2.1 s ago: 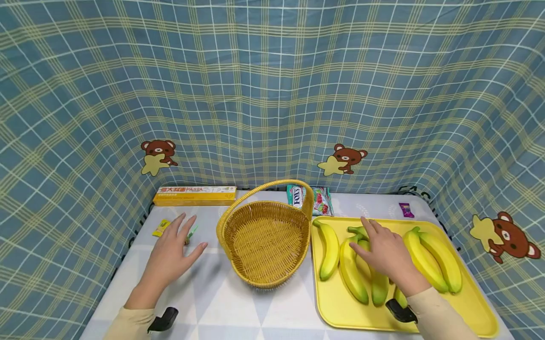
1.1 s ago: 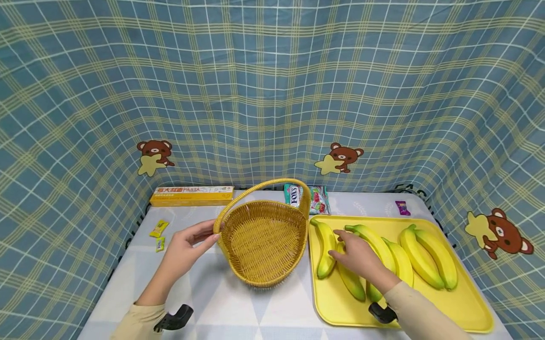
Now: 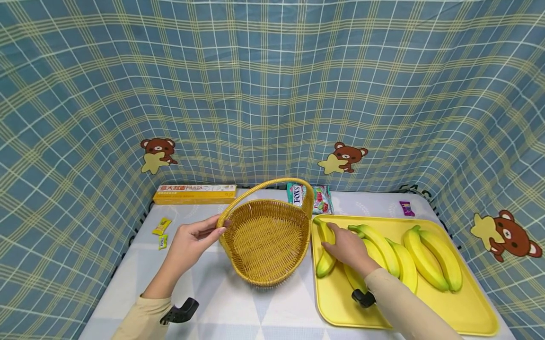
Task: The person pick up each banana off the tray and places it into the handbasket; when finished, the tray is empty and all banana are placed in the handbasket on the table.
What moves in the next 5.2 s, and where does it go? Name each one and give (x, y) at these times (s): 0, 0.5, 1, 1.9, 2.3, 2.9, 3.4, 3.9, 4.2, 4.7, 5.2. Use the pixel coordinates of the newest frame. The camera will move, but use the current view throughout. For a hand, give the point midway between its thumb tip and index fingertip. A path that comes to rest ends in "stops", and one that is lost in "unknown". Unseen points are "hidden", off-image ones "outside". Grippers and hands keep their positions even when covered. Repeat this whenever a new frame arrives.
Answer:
yellow banana: (328, 246) (333, 245) (339, 244) (320, 242) (290, 236) (263, 241) (258, 248) stops
right hand: (323, 234) (326, 231) (331, 229) (308, 228) (278, 220) (251, 229) (245, 237) (246, 237) (246, 237) (251, 235) (275, 238)

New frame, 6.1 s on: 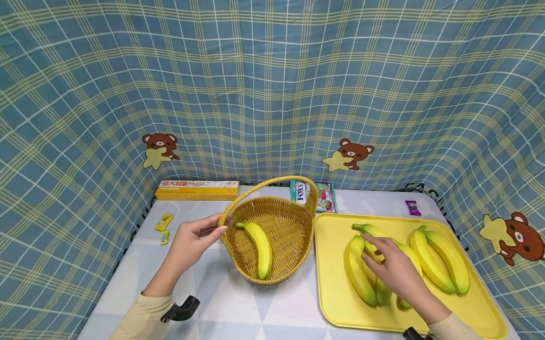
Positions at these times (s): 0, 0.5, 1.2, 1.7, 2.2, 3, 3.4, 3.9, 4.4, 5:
yellow banana: (380, 266) (380, 266) (373, 263) (377, 258) (378, 249) (326, 241) (295, 230) (280, 234) (274, 241) (276, 240)
right hand: (359, 247) (374, 262) (367, 259) (372, 255) (369, 243) (317, 234) (286, 224) (270, 229) (267, 234) (269, 230)

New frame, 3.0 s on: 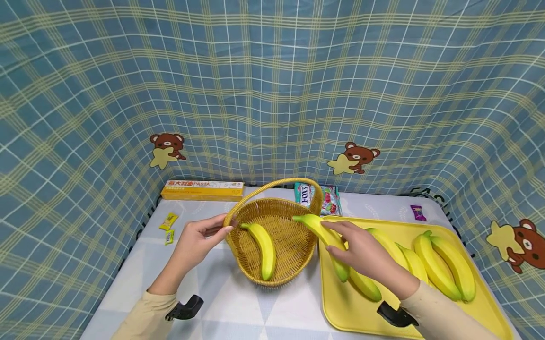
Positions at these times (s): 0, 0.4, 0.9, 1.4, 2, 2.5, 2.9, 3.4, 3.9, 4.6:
yellow banana: (332, 243) (301, 232) (285, 235) (279, 242) stops
right hand: (322, 236) (291, 225) (274, 230) (271, 236) (274, 231) (288, 235) (314, 237) (359, 236) (382, 242) (379, 245)

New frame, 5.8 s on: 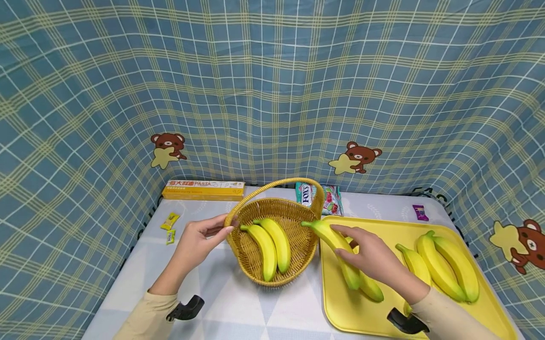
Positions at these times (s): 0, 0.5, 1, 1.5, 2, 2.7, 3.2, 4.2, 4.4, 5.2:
yellow banana: (341, 249) (301, 235) (293, 230) stops
yellow banana: (420, 270) (420, 270) (420, 270) (420, 270) (420, 270) (420, 270) (420, 270) (418, 276) (415, 274) (396, 264)
right hand: (331, 239) (292, 224) (284, 221) (282, 224) (284, 224) (290, 225) (326, 232) (412, 262) (408, 263) (390, 253)

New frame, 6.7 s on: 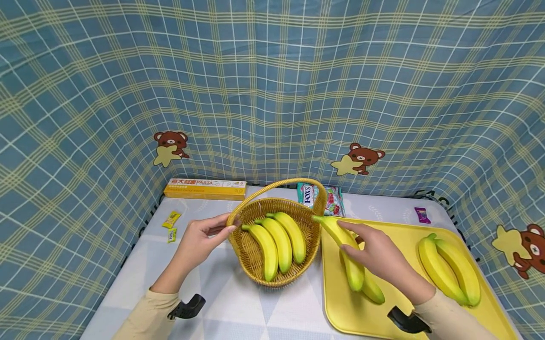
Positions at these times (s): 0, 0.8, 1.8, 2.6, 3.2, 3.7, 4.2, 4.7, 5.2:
yellow banana: (349, 248) (282, 240) (266, 245) stops
right hand: (337, 234) (269, 228) (254, 234) (267, 233) (301, 236) (346, 241) (399, 245) (435, 249) (454, 258)

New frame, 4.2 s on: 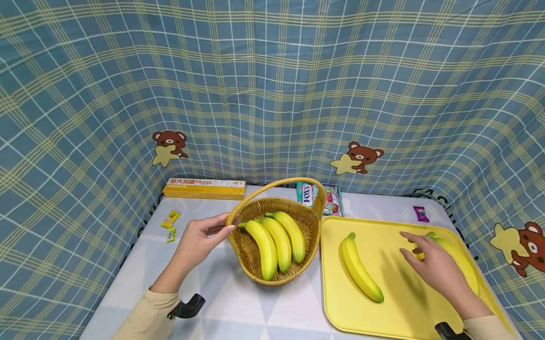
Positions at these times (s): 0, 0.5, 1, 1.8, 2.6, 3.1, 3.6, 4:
yellow banana: (465, 264) (465, 264) (457, 259) (460, 263) (437, 248) (398, 249) (362, 248) (330, 244)
right hand: (398, 243) (434, 247) (452, 256) (460, 257) (433, 240) (390, 240) (353, 239) (320, 234)

